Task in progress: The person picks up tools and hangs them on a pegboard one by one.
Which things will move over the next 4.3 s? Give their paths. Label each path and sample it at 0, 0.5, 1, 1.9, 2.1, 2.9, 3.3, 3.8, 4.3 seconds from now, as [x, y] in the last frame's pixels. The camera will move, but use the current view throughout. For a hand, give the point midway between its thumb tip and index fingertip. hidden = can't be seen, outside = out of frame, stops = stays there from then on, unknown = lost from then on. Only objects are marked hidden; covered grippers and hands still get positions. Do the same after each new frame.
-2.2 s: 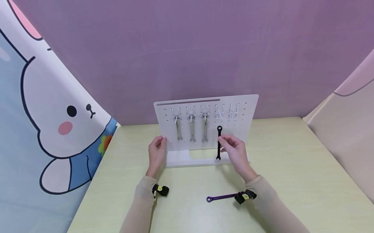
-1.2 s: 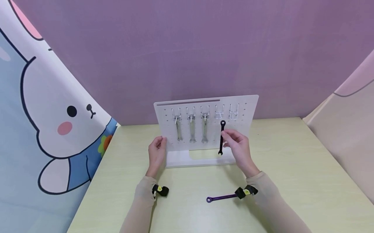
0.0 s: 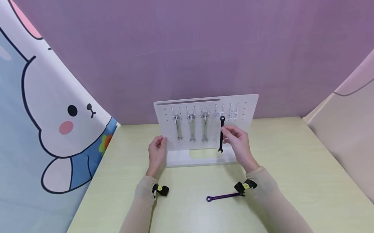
small dark combination wrench: [221, 134] [222, 133] [221, 131] [221, 129] [221, 128] [220, 127] [220, 126] stops

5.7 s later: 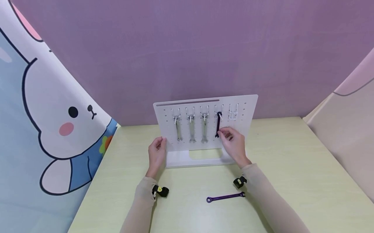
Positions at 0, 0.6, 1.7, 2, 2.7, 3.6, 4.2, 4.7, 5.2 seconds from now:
purple combination wrench: [226, 197] [226, 197] [226, 197] [226, 197] [226, 197] [224, 197] [225, 195] [224, 191] [223, 185]
right hand: [218, 132] [219, 135] [216, 156] [215, 162] [214, 183] [220, 200] [221, 199] [222, 196] [219, 189]

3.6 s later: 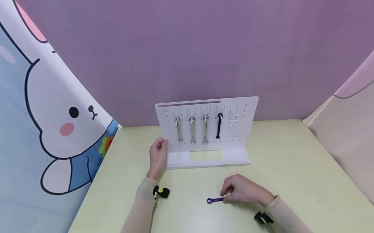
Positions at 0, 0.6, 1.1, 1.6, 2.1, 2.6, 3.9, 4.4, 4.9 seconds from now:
purple combination wrench: [225, 199] [225, 197] [225, 192] [223, 186] [222, 178] [223, 174] [228, 160] [229, 154] [231, 150]
right hand: [221, 201] [222, 200] [222, 198] [220, 190] [219, 180] [221, 175] [226, 159] [227, 153] [230, 149]

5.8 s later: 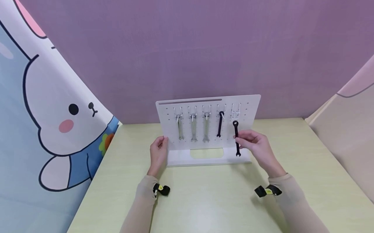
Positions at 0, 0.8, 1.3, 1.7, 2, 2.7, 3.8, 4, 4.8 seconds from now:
purple combination wrench: [237, 138] [241, 134] [242, 132] [241, 131] [241, 131] [240, 131] stops
right hand: [235, 138] [239, 133] [240, 131] [239, 130] [239, 130] [239, 129] stops

